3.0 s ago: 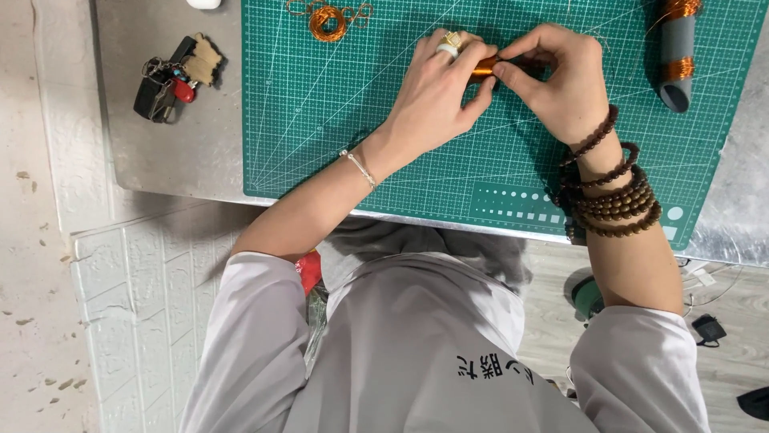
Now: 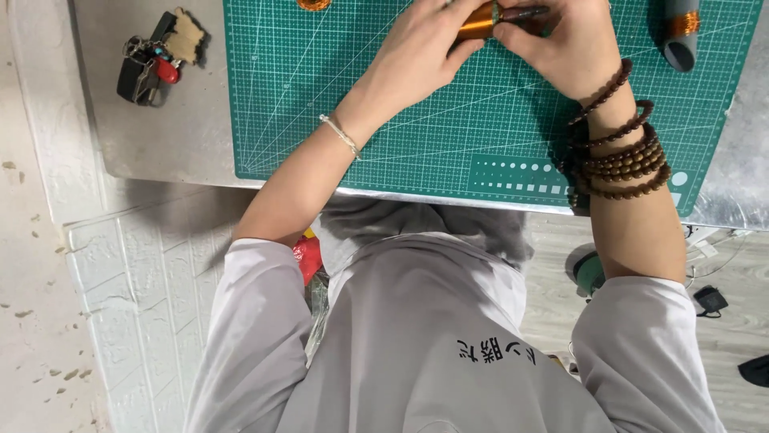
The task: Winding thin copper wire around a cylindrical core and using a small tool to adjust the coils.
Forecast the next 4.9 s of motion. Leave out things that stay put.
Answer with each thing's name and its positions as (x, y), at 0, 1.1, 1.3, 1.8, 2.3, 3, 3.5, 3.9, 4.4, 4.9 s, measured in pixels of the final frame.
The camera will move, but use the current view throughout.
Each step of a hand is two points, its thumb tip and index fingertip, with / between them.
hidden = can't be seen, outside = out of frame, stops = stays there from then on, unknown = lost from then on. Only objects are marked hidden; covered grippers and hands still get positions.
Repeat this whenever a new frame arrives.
copper-colored cylindrical tool with metal tip: (485, 19) (505, 5) (504, 3) (509, 7) (508, 13) (502, 20) (503, 17) (500, 20) (501, 19) (487, 28)
left hand: (479, 42)/outside (488, 7)/outside (487, 11)/outside (494, 13)/outside (490, 12)/outside (480, 14)/(484, 4) (480, 14)/(484, 2) (483, 10)/(483, 2) (480, 12)/(484, 4) (468, 4)/(460, 9)

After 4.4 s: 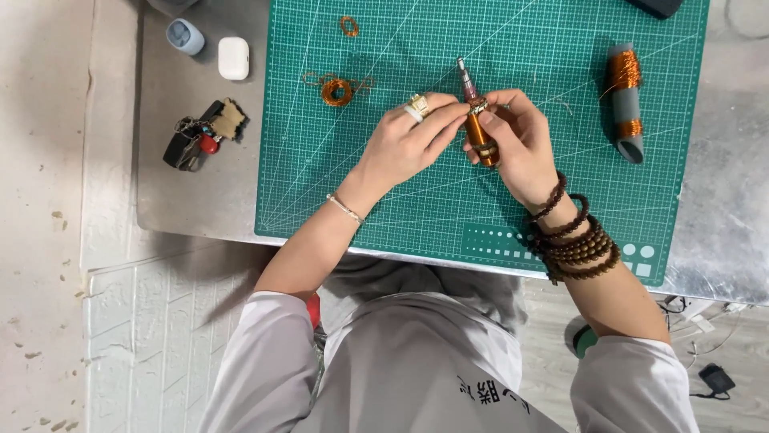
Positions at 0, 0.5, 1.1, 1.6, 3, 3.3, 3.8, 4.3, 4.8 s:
copper-colored cylindrical tool with metal tip: (479, 121) (469, 127) (475, 124) (471, 127) (473, 127) (472, 130) (474, 126) (472, 135) (476, 127)
left hand: (462, 117)/(465, 113) (453, 110)/(447, 113) (461, 121)/(458, 113) (450, 123)/(446, 127) (452, 127)/(455, 126) (451, 128)/(450, 130) (444, 114)/(441, 110) (460, 122)/(464, 117) (463, 128)/(459, 118)
right hand: (486, 117)/(477, 108) (473, 118)/(471, 110) (481, 114)/(476, 109) (472, 124)/(468, 115) (478, 124)/(469, 110) (476, 127)/(469, 112) (485, 117)/(468, 118) (480, 121)/(458, 124) (481, 119)/(468, 110)

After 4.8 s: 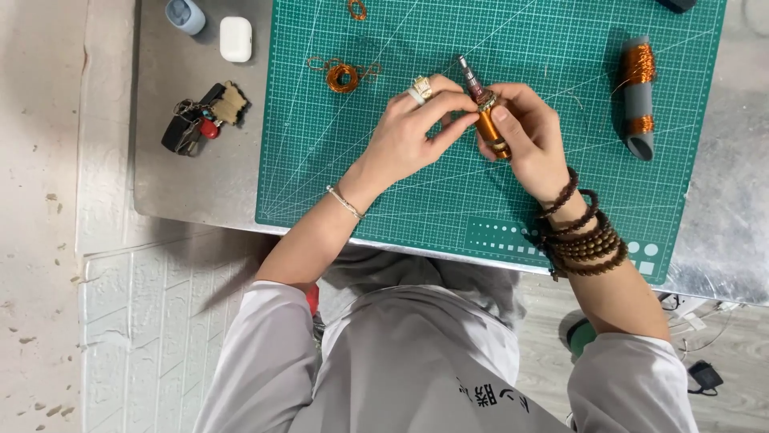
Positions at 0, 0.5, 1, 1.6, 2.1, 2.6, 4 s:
left hand: (475, 119)/(472, 108) (472, 114)/(474, 112) (465, 117)/(465, 118) (468, 114)/(472, 111) (466, 114)/(468, 113) (460, 115)/(459, 117) (463, 117)/(459, 122)

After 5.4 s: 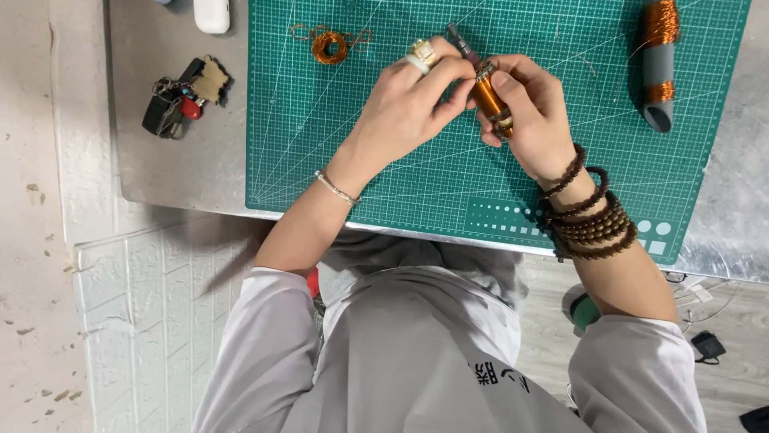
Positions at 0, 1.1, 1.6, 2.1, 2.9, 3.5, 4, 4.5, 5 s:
copper-colored cylindrical tool with metal tip: (489, 90) (503, 99) (495, 86) (495, 88) (493, 98) (495, 105) (497, 138) (492, 150) (493, 154)
left hand: (471, 80)/(467, 76) (478, 91)/(480, 77) (470, 75)/(465, 76) (472, 87)/(473, 73) (464, 84)/(466, 81) (451, 82)/(464, 73) (467, 123)/(482, 116) (458, 143)/(465, 142) (463, 148)/(468, 144)
right hand: (495, 72)/(478, 77) (502, 79)/(495, 119) (482, 85)/(479, 90) (477, 93)/(478, 90) (469, 106)/(484, 81) (506, 82)/(467, 129) (491, 109)/(484, 166) (483, 123)/(483, 178) (486, 127)/(492, 182)

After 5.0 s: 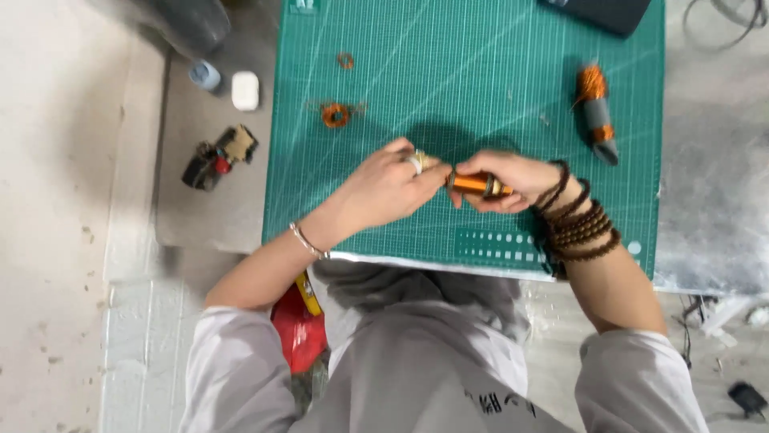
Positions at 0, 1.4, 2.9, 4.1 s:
copper-colored cylindrical tool with metal tip: (466, 183) (471, 186) (455, 140) (447, 128)
left hand: (441, 178)/(445, 176) (447, 181)/(441, 183) (458, 174)/(441, 118) (459, 136)/(460, 132)
right hand: (458, 162)/(469, 207) (462, 169)/(467, 212) (452, 135)/(454, 147) (476, 123)/(471, 125)

